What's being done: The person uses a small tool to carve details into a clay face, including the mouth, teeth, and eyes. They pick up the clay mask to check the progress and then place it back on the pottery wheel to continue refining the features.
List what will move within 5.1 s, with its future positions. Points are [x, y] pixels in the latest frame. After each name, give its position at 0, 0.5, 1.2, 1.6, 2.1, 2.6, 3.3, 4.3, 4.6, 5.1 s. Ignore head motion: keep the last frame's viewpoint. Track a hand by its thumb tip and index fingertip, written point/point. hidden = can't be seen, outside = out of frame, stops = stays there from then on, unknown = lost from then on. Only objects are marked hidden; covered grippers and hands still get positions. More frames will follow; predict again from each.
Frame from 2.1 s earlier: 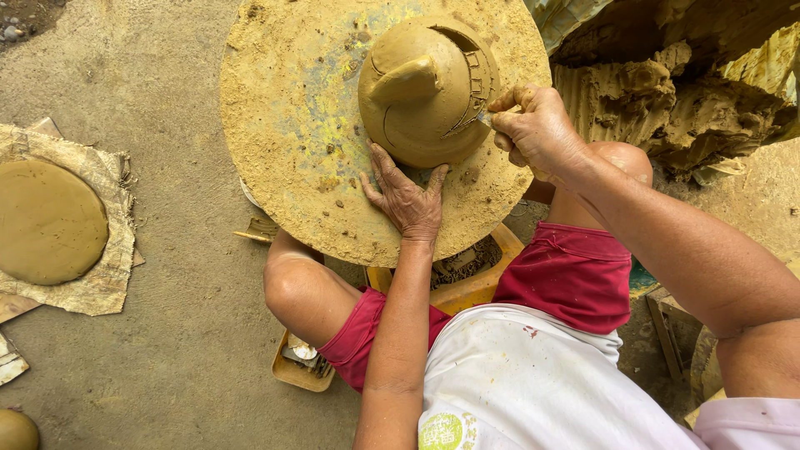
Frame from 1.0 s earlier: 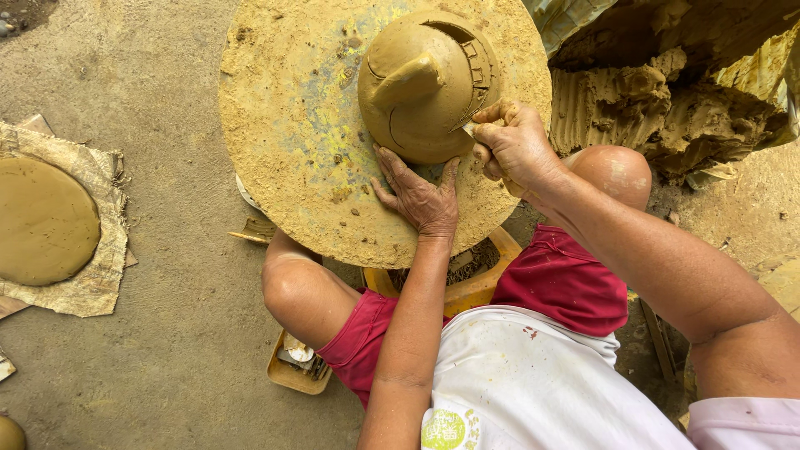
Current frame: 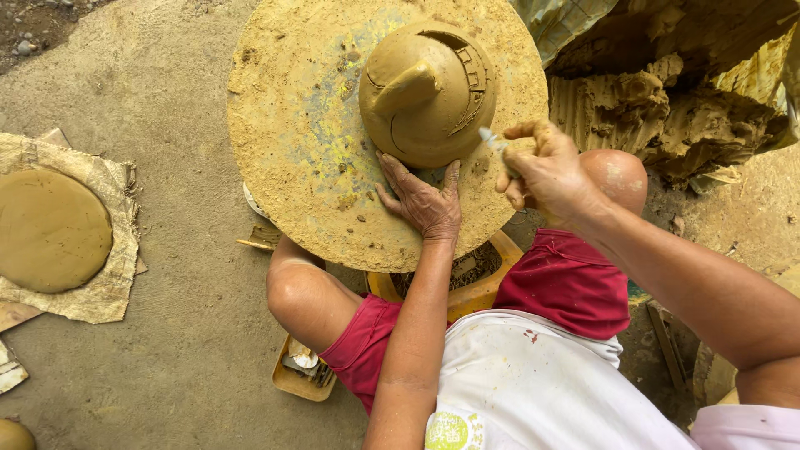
small carving knife: [496, 144] [507, 99] [505, 117] [515, 145] [528, 179] [541, 213] [488, 222] [443, 171] [464, 187] [504, 217]
round pottery wheel: [388, 112] [388, 112] [388, 112] [388, 112] [388, 112] [388, 112] [395, 109] [416, 111] stops
thick cut-out clay strip: hidden [470, 121] [475, 126] [486, 166] [305, 322] [299, 332] hidden hidden hidden hidden
left hand: [458, 162]/[388, 156] [457, 167]/[389, 153] [453, 171]/[385, 145] [494, 193]/[445, 157] [301, 308]/[292, 298] [299, 329]/[286, 322] [433, 257]/[379, 216] [394, 251]/[372, 212] [398, 254]/[372, 211] [419, 231]/[379, 205]
right hand: [514, 151]/[510, 138] [527, 92]/[519, 90] [521, 110]/[513, 114] [554, 171]/[534, 165] [586, 238]/[584, 244] [554, 223]/[547, 205] [499, 248]/[490, 215] [452, 181]/[437, 172] [441, 179]/[428, 173] [507, 225]/[516, 225]

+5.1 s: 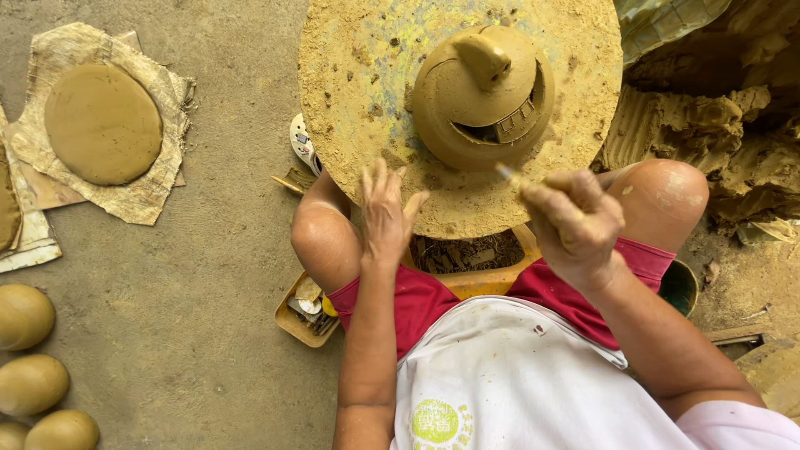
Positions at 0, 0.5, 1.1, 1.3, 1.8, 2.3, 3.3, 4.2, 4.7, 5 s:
clay face mask: [482, 98] [482, 98] [482, 98] [482, 98] [482, 98] [486, 68] [480, 91] [479, 99] stops
small carving knife: [516, 180] [511, 251] [581, 185] [583, 176] [594, 109] [576, 69] [572, 140] [542, 130] [539, 134] [537, 136]
left hand: [431, 194]/[398, 158] [478, 250]/[467, 251] [426, 208]/[422, 194] [453, 181]/[446, 168] [477, 142]/[473, 126] [482, 121]/[460, 77] [475, 161]/[407, 96] [494, 169]/[481, 137] [498, 156]/[481, 128] [498, 155]/[482, 134]
right hand: [517, 190]/[525, 190] [537, 260]/[542, 252] [593, 196]/[594, 178] [595, 191]/[602, 178] [598, 113]/[605, 101] [582, 78]/[591, 65] [577, 150]/[565, 150] [553, 127]/[557, 153] [546, 133]/[550, 158] [542, 137]/[546, 161]

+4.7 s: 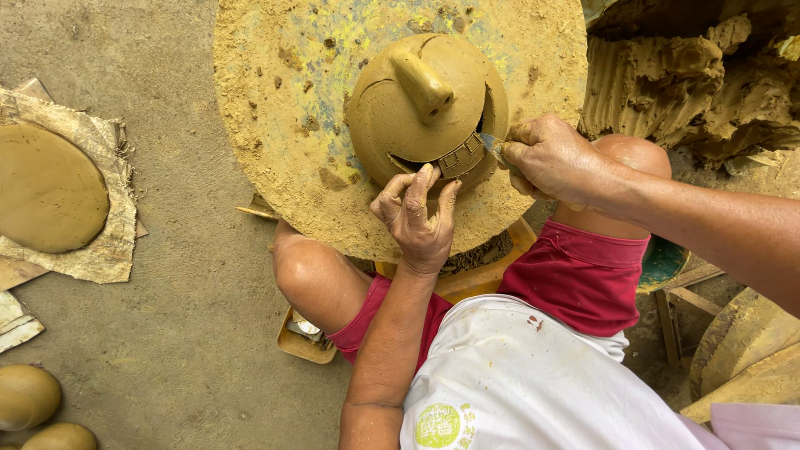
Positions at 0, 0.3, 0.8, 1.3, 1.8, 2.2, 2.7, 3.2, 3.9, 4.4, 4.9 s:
small carving knife: [496, 149] [494, 151] [490, 158] [486, 165] [476, 176] [468, 184] [458, 191] [450, 194] [447, 207] [507, 155] [501, 147]
left hand: [455, 182]/[427, 167] [455, 181]/[429, 173] [455, 183]/[431, 179] [454, 184]/[432, 179] [453, 183]/[432, 180] [450, 182]/[430, 178] [451, 185]/[431, 181] [448, 190]/[429, 179] [449, 195]/[417, 181] [444, 184]/[411, 175] [441, 179]/[412, 166]
right hand: [503, 147]/[512, 174] [500, 152]/[508, 177] [494, 165]/[511, 190] [490, 162]/[497, 187] [476, 173]/[475, 190] [468, 177]/[462, 195] [460, 181]/[453, 204] [451, 188]/[450, 207] [451, 201]/[448, 227] [520, 160]/[523, 152] [512, 143]/[515, 142]

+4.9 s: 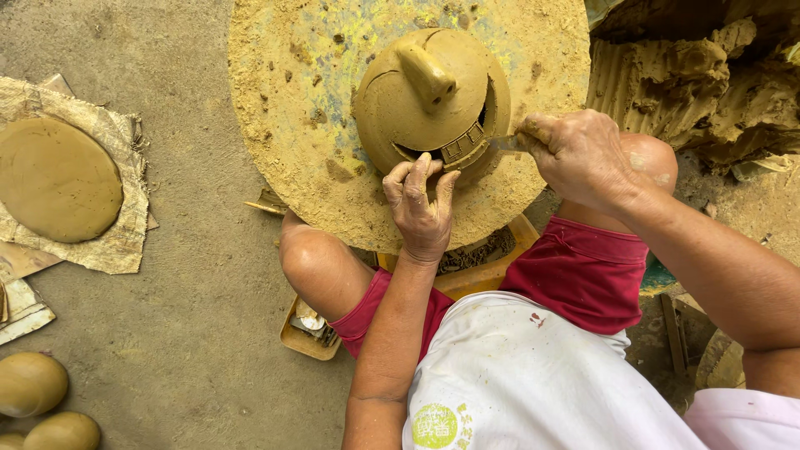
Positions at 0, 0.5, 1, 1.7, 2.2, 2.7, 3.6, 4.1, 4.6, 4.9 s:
clay face mask: [432, 108] [432, 108] [432, 108] [424, 119] [451, 82] outside [447, 63] [441, 90] [443, 139] [433, 142]
small carving knife: [512, 143] [519, 180] [539, 216] [534, 40] [632, 45] outside [709, 60] [689, 67] [575, 99] [546, 90]
thin cut-out clay strip: [468, 159] [471, 173] [261, 294] [274, 295] [283, 297] [283, 297] [283, 297] [283, 297] [283, 297] hidden
left hand: [452, 172]/[424, 156] [455, 181]/[461, 171] [270, 299]/[256, 298] [338, 138]/[330, 120] [328, 143]/[297, 76] [48, 257]/outside [91, 267]/outside [150, 225]/[165, 1] [319, 131]/[343, 153] [340, 129]/[362, 150]
right hand: [523, 138]/[526, 138] [527, 173]/[534, 173] [551, 219]/[543, 207] [520, 47]/[507, 61] outside outside outside/[764, 7] outside/[720, 35] [572, 82]/[560, 92] [527, 96]/[519, 104]

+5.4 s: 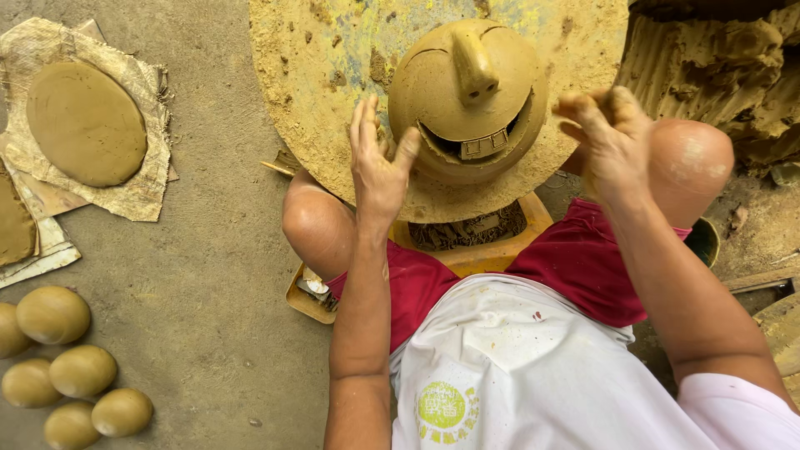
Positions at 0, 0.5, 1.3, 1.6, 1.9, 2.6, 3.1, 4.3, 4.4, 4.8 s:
small carving knife: [547, 138] [511, 201] [523, 167] [522, 170] [518, 174] [503, 180] [485, 179] [538, 232] [579, 185] [549, 139]
round pottery wheel: [438, 50] [438, 50] [438, 50] [438, 50] [438, 50] [438, 50] [438, 50] [438, 50] [438, 50] [424, 65]
left hand: [409, 136]/[369, 105] [442, 162]/[387, 113] [422, 193]/[387, 130] [465, 191]/[408, 129] [475, 200]/[409, 136] [479, 200]/[409, 139] [478, 196]/[413, 138] [414, 234]/[397, 229] [381, 215]/[381, 205] [442, 235]/[391, 185]
right hand: [583, 95]/[581, 97] [523, 212]/[516, 223] [524, 162]/[521, 187] [522, 162]/[524, 189] [520, 164]/[517, 188] [505, 168]/[497, 185] [491, 167]/[478, 178] [566, 236]/[559, 254] [610, 201]/[593, 199] [573, 156]/[573, 138]

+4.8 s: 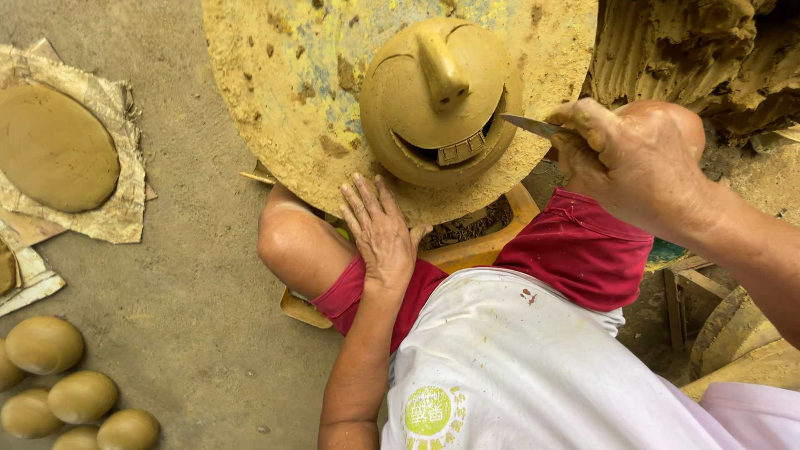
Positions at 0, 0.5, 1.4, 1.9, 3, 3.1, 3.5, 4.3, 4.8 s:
clay face mask: [441, 103] [441, 103] [441, 103] [441, 103] [441, 103] [441, 103] [441, 103] [441, 103] [437, 64]
small carving knife: [538, 127] [482, 179] [468, 176] [481, 165] [485, 151] [495, 155] [489, 265] [555, 44] outside
round pottery wheel: [400, 48] [405, 48] [398, 76] [397, 83] stops
left hand: [430, 228]/[373, 178] [454, 224]/[397, 177] [452, 222]/[402, 177] [451, 222]/[404, 177] [448, 220]/[400, 176] [446, 225]/[400, 179] [490, 279]/[485, 249] [375, 169]/[351, 148] [288, 161]/[293, 59]
right hand: [563, 146]/[563, 126] [514, 193]/[498, 178] [492, 191]/[477, 175] [510, 180]/[492, 166] [515, 156]/[511, 156] [526, 158]/[515, 159] [510, 277]/[497, 265] [534, 77]/[528, 62] [557, 0]/outside

